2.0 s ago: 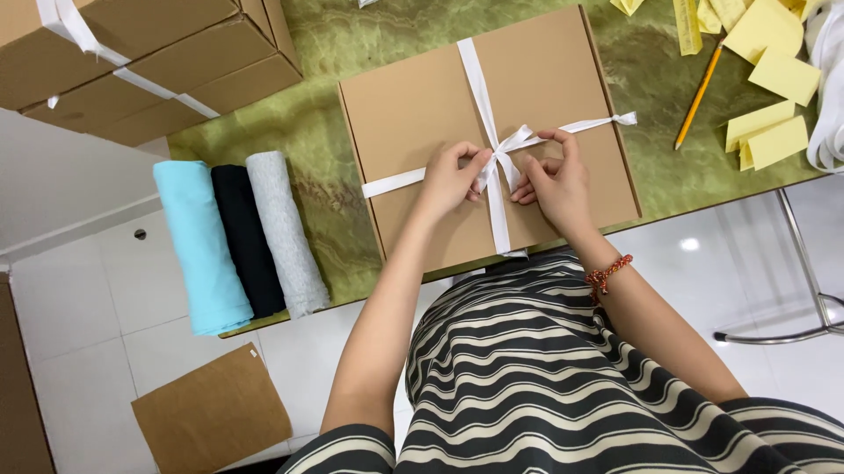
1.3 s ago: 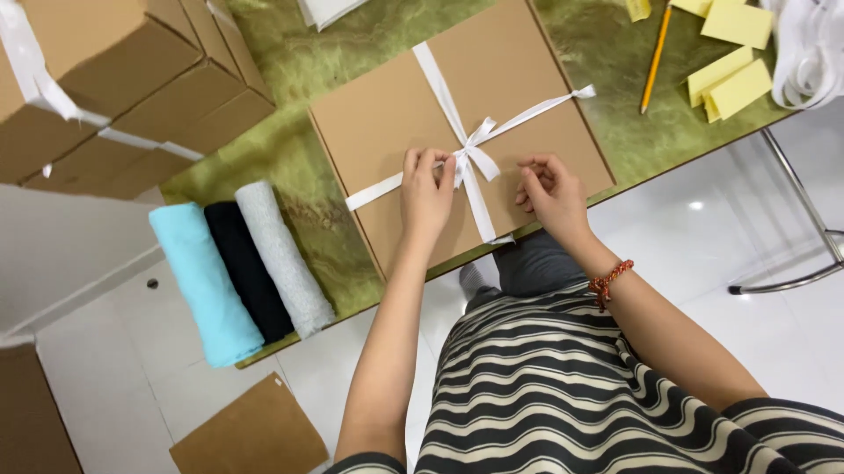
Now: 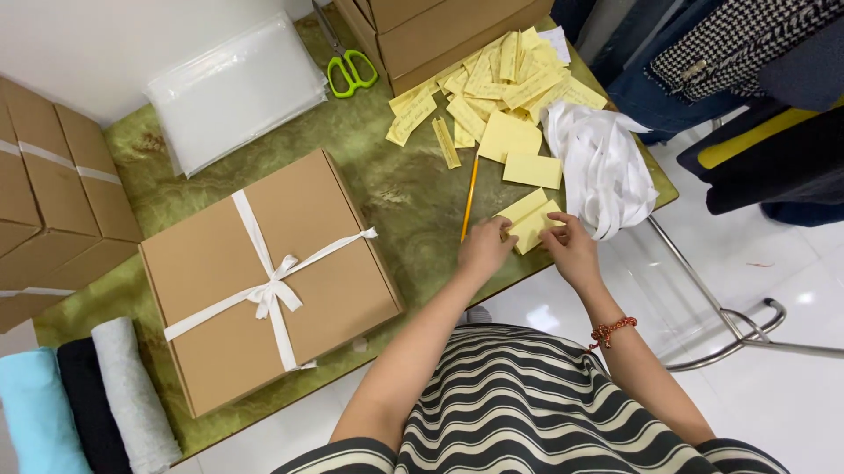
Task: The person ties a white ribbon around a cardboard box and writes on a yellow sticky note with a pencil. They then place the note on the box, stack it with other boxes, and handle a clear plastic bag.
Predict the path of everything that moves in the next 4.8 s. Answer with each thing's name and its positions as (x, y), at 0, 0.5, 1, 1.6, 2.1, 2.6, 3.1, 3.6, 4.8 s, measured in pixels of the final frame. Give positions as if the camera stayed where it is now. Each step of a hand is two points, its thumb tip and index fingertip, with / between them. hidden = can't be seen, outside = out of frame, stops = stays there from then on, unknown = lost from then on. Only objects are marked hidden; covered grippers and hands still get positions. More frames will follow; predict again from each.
yellow sticky note pad: (534, 226) (537, 225) (520, 218) (522, 219) (516, 219) (521, 221) (525, 225) (538, 220) (518, 218)
left hand: (516, 239)/(509, 228) (519, 230)/(515, 224) (507, 225)/(495, 220) (505, 224)/(499, 223) (500, 224)/(495, 225) (503, 225)/(498, 223) (506, 233)/(503, 229) (496, 218)/(495, 220) (514, 208)/(513, 208)
right hand: (541, 235)/(548, 218) (558, 215)/(563, 208) (550, 219)/(555, 214) (548, 217)/(538, 225) (547, 223)/(543, 225) (533, 228)/(532, 230) (552, 202)/(535, 222) (549, 216)/(551, 221) (540, 210)/(536, 212)

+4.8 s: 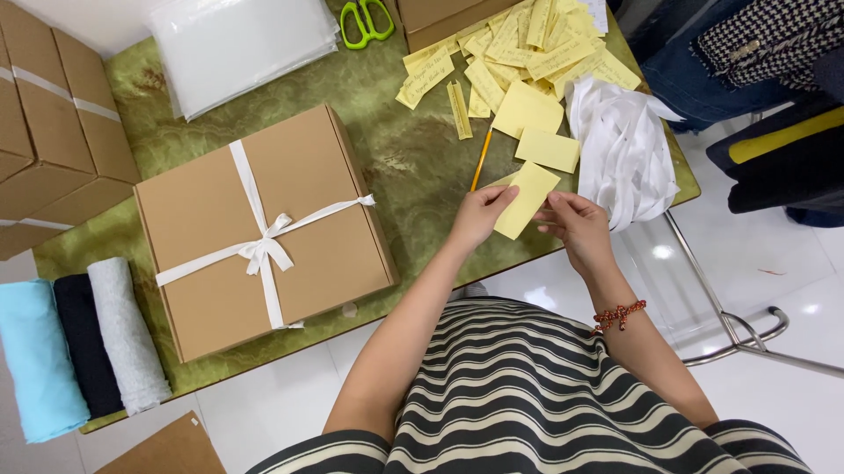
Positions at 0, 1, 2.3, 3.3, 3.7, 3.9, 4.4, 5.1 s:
yellow pencil: (481, 162) (481, 162) (481, 162) (481, 162) (475, 173) (474, 174) (471, 178) (357, 219)
single yellow sticky note: hidden hidden (515, 214) (470, 218) (384, 235) (359, 244) (311, 265) (305, 287)
yellow sticky note pad: (526, 200) (535, 194) (526, 201) (561, 189) stops
left hand: (522, 189)/(521, 189) (545, 213)/(524, 176) (492, 213)/(503, 190) (456, 228)/(464, 200) (377, 226)/(377, 221) (353, 234)/(352, 226) (302, 257)/(303, 247) (295, 277)/(296, 270)
right hand: (550, 194)/(545, 196) (530, 207)/(536, 197) (524, 200)/(525, 200) (500, 183)/(501, 182) (465, 175)/(484, 157) (467, 171)/(488, 155) (469, 184)/(485, 184) (356, 229)/(354, 243)

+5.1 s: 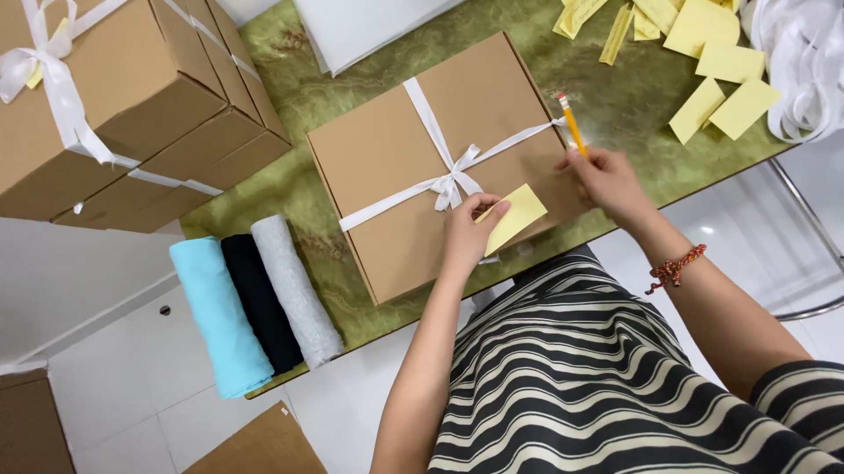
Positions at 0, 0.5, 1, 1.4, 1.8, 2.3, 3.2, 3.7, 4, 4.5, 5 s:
yellow pencil: (576, 138) (561, 90) (586, 28) (577, 37) (551, 58) (523, 102) (520, 89) stops
single yellow sticky note: (512, 219) (537, 148) (484, 109) stops
left hand: (511, 205)/(503, 201) (519, 146)/(514, 147) (460, 115)/(456, 112) (450, 111)/(448, 120) (455, 117)/(449, 117) (448, 124)/(432, 101) stops
right hand: (569, 152)/(560, 169) (549, 123)/(568, 129) (568, 20)/(554, 47) (573, 17)/(549, 55) (499, 72)/(508, 72) (466, 115)/(467, 107) (466, 119)/(462, 116) stops

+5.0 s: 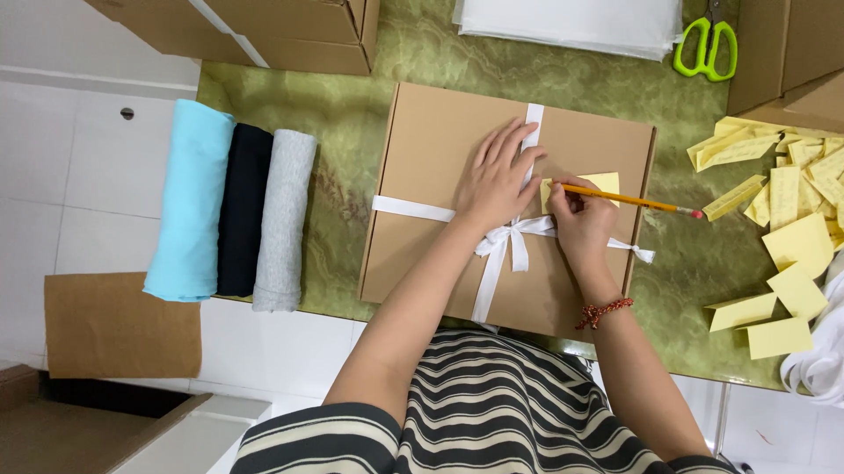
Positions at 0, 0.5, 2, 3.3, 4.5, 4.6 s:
yellow pencil: (625, 199) (629, 195) (636, 204) (654, 205) stops
right hand: (557, 188)/(556, 181) (562, 187)/(561, 183) (567, 187)/(566, 181) (583, 185)/(579, 178) stops

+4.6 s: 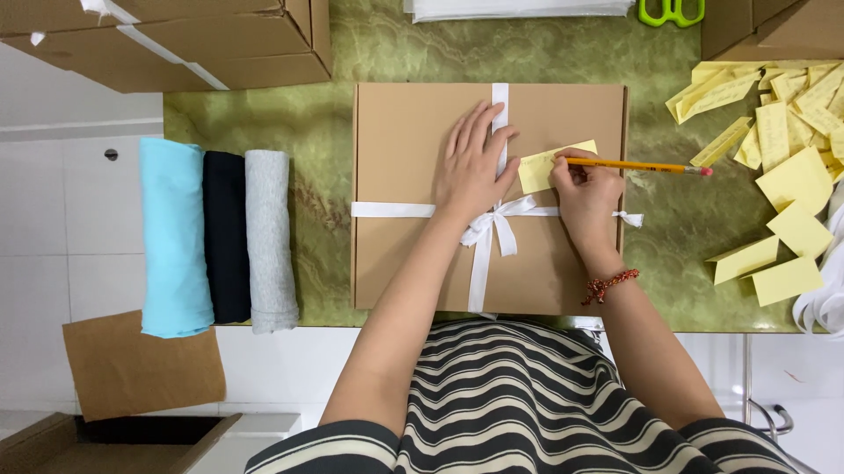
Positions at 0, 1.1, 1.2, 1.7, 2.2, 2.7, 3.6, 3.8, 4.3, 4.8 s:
yellow pencil: (633, 165) (631, 171) (635, 172) (653, 158) (648, 160) (651, 165) (686, 164) (667, 162) stops
right hand: (560, 160)/(557, 156) (565, 154)/(562, 150) (565, 156)/(562, 150) (574, 152)/(570, 148) (574, 154)/(568, 151) (579, 153)/(575, 149) (601, 149)/(595, 142) (589, 151)/(583, 147) stops

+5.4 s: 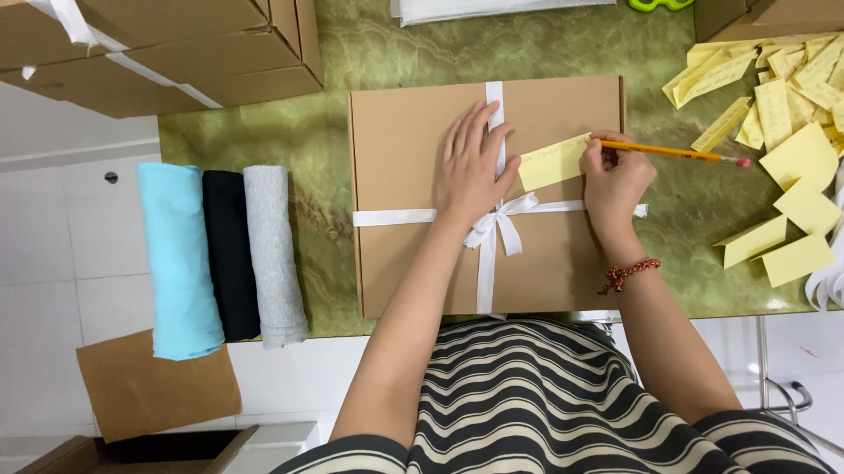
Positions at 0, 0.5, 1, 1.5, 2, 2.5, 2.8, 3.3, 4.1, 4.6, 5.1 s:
yellow pencil: (669, 151) (683, 147) (614, 163) (616, 163) (624, 157) (671, 144) (650, 152) (631, 152) (653, 153) (627, 158) (630, 154)
right hand: (597, 143)/(593, 139) (610, 125)/(606, 121) (542, 163)/(538, 159) (546, 161)/(540, 158) (551, 161)/(545, 161) (584, 137)/(578, 133) (565, 152)/(564, 144) (555, 160)/(550, 158) (572, 152)/(563, 147) (554, 161)/(549, 158) (557, 162)/(552, 159)

